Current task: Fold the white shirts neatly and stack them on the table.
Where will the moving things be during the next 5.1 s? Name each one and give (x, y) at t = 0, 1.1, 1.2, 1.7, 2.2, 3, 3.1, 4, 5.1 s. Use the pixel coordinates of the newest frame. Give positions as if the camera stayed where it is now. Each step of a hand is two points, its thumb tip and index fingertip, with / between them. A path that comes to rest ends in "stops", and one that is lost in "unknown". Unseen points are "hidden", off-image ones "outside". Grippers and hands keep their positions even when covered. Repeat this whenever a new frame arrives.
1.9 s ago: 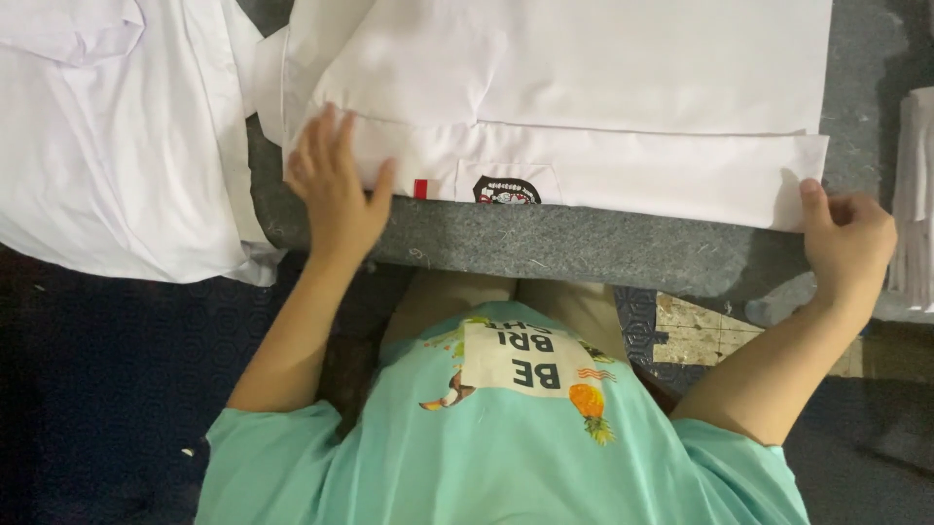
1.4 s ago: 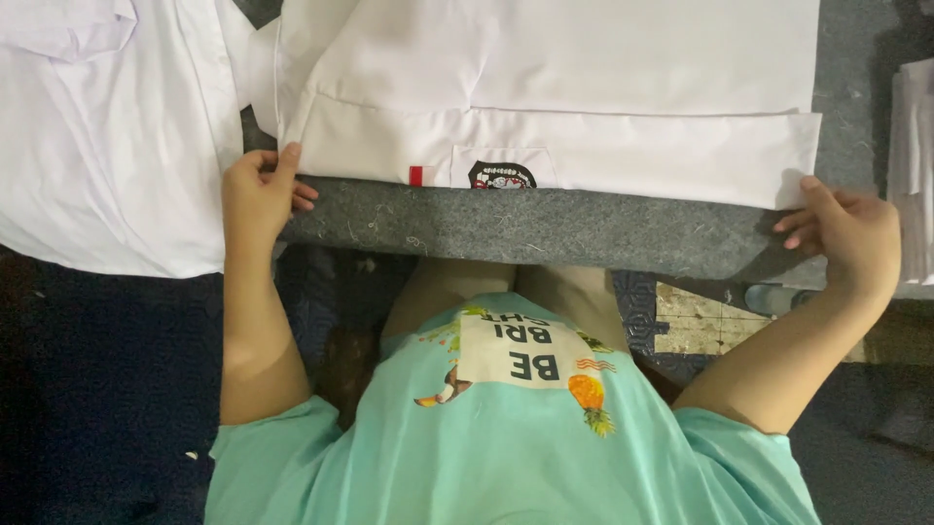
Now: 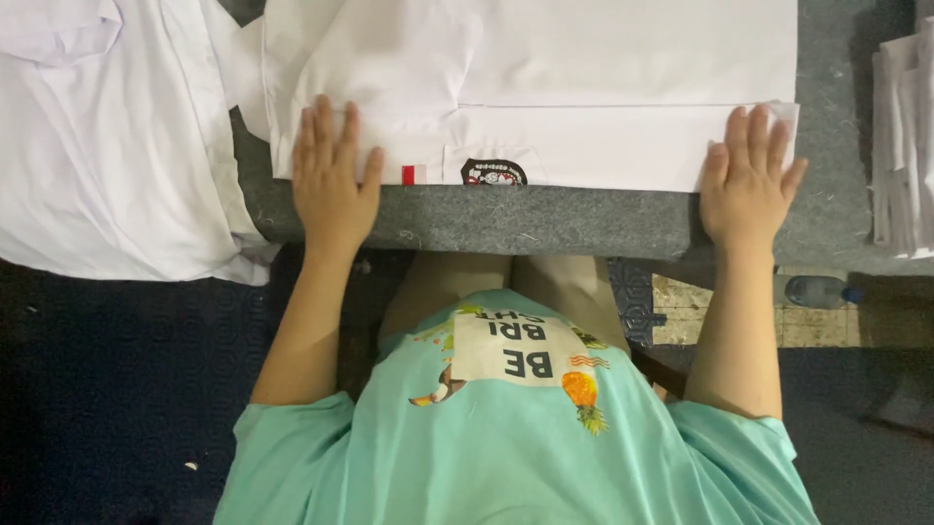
left hand: (379, 150)/(350, 102) (294, 179)/(273, 155) (287, 184)/(243, 141) (436, 155)/(427, 123) (272, 82)/(370, 115) (341, 114)/(349, 94) (341, 112)/(343, 93) (370, 160)/(321, 74) (420, 138)/(409, 94)
right hand: (721, 142)/(746, 104) (773, 184)/(785, 217) (770, 177)/(826, 177) (471, 52)/(494, 15) (453, 175)/(441, 150) (444, 147)/(463, 124) (448, 155)/(461, 122) (446, 174)/(444, 120) (416, 157)/(426, 102)

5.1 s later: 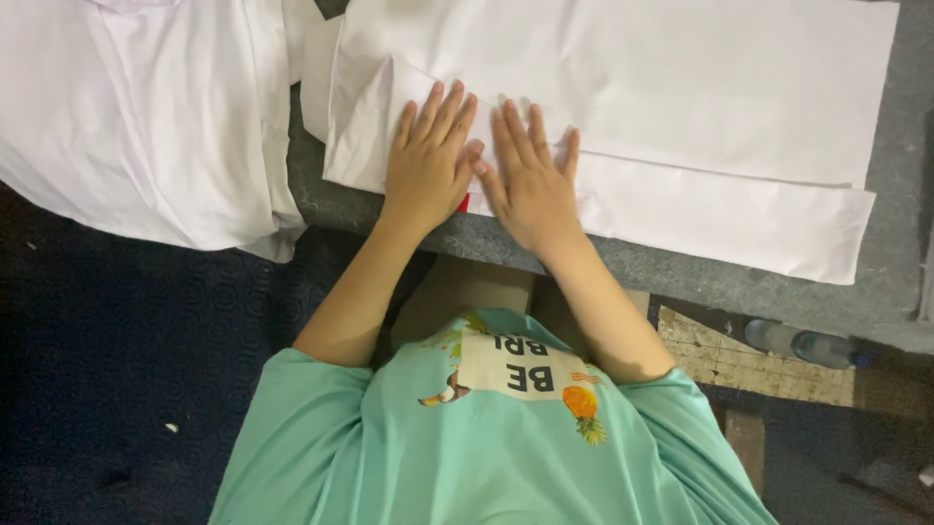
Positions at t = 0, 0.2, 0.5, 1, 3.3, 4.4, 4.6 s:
white shirt with black badge: (601, 102) (599, 103) (596, 107) (583, 117) (595, 119) (592, 153) (582, 155)
left hand: (480, 143)/(475, 96) (468, 138)/(448, 88) (440, 144)/(425, 91) (329, 164)/(316, 169) outside (402, 114)/(395, 107) (469, 207)/(472, 121)
right hand: (478, 163)/(493, 108) (549, 187)/(563, 129) (776, 212)/(804, 172) (816, 238)/(834, 245) (909, 87)/(913, 83) (880, 160)/(871, 168) (876, 176)/(869, 185)

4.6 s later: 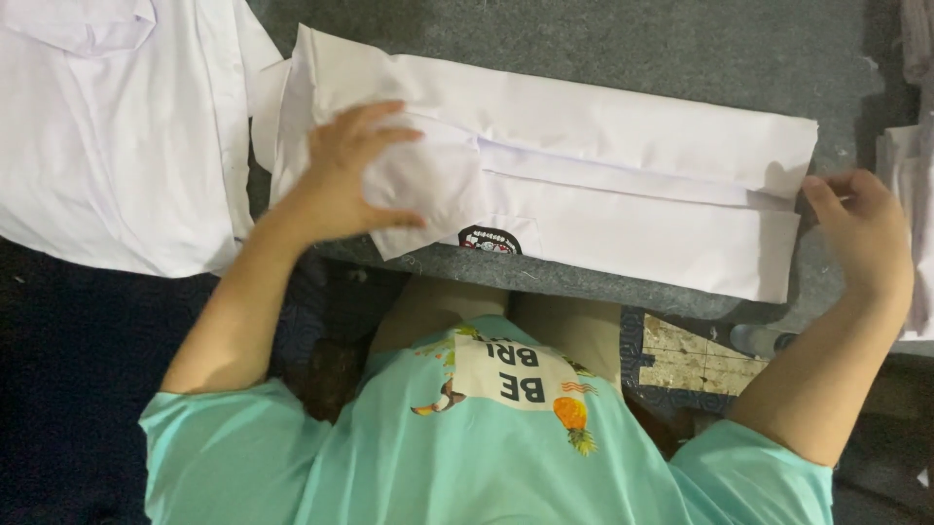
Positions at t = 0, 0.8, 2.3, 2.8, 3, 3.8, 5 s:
left hand: (421, 225)/(421, 143) (337, 29)/(288, 4) (328, 63)/(330, 27) (334, 77)/(325, 25) (336, 81)/(326, 23) (320, 28)/(303, 34) (347, 54)/(353, 37)
right hand: (816, 182)/(813, 191) (814, 133)/(841, 180) (797, 132)/(798, 142) (801, 146)/(803, 150) (806, 145)/(811, 145) (827, 101)/(828, 119) (796, 147)/(812, 144)

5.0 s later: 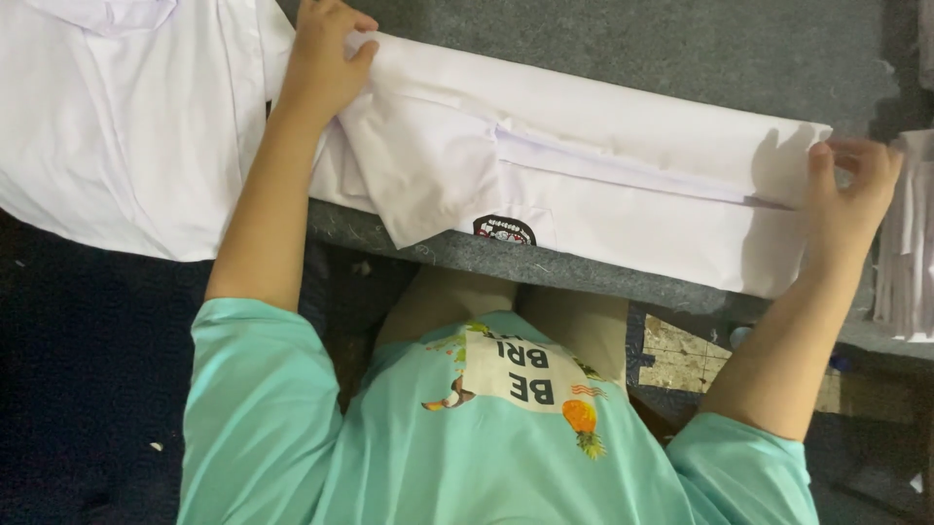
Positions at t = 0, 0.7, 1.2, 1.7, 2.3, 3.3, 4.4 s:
white shirt with black badge: (562, 163) (562, 166) (554, 162) (560, 161) (561, 164) (552, 157) (545, 156)
left hand: (367, 42)/(373, 25) (354, 21)/(366, 31) (331, 19)/(326, 24) (335, 9)/(303, 40) (334, 63)/(331, 60) (461, 95)/(438, 55) (759, 203)/(761, 154)
right hand: (817, 147)/(831, 145) (826, 200)/(815, 204) (819, 175)/(821, 181) (831, 137)/(843, 147) (812, 196)/(826, 203) (845, 172)/(850, 175) (850, 120)/(872, 117)

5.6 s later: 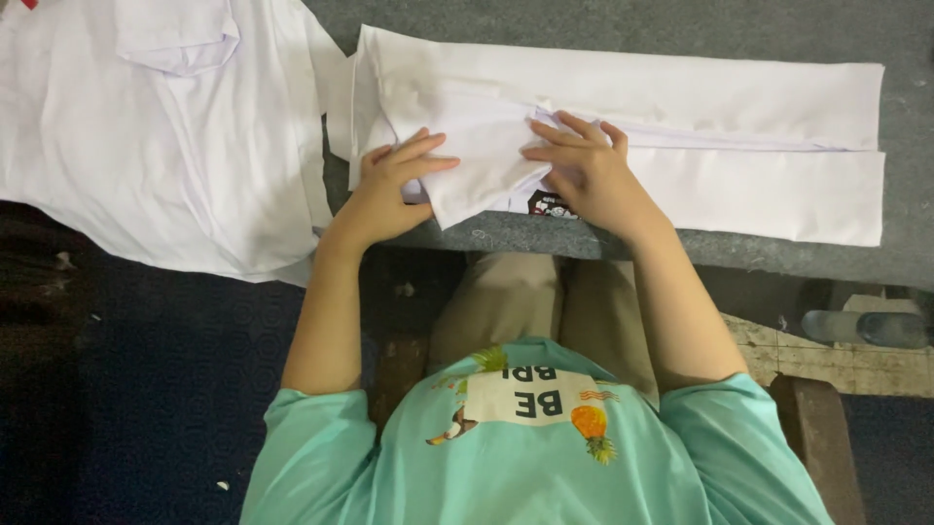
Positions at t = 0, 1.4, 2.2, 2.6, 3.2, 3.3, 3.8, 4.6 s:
white shirt with black badge: (616, 143) (619, 134) (614, 127) (612, 129) (603, 132) (601, 128) (607, 134) (647, 97)
left hand: (429, 206)/(457, 166) (479, 112)/(459, 71) (493, 111)/(471, 72) (494, 112)/(473, 74) (347, 129)/(335, 110) (338, 150)/(328, 132) (367, 190)/(393, 187) outside
right hand: (549, 179)/(528, 158) (506, 126)/(524, 85) (876, 99)/(921, 89) (746, 87)/(770, 53) (882, 115)/(886, 111) (866, 126)/(879, 128) (863, 118)/(874, 157) (823, 233)/(823, 205)

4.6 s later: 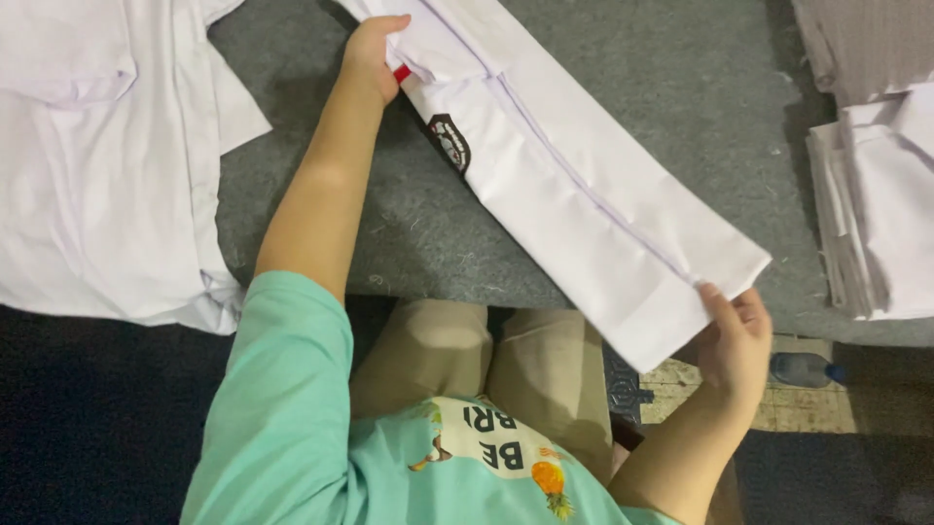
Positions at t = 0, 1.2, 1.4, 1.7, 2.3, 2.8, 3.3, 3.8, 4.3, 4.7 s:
white shirt with black badge: (547, 157) (513, 145) (483, 160) (480, 151) (479, 174) (476, 157) (481, 164) (483, 165) (478, 170) (478, 154)
left hand: (410, 21)/(414, 19) (462, 250)/(464, 223) (401, 277)/(402, 251) (426, 315)/(419, 297) (429, 348)/(430, 324) (433, 139)/(424, 116) (496, 43)/(487, 5) outside outside (455, 8)/(448, 0)
right hand: (703, 289)/(705, 263) (634, 315)/(639, 341) (570, 376)/(564, 376) (556, 324)/(564, 306) (524, 353)/(524, 362) (524, 158)/(539, 134) (502, 28)/(539, 7) outside (472, 2)/outside (484, 8)/outside

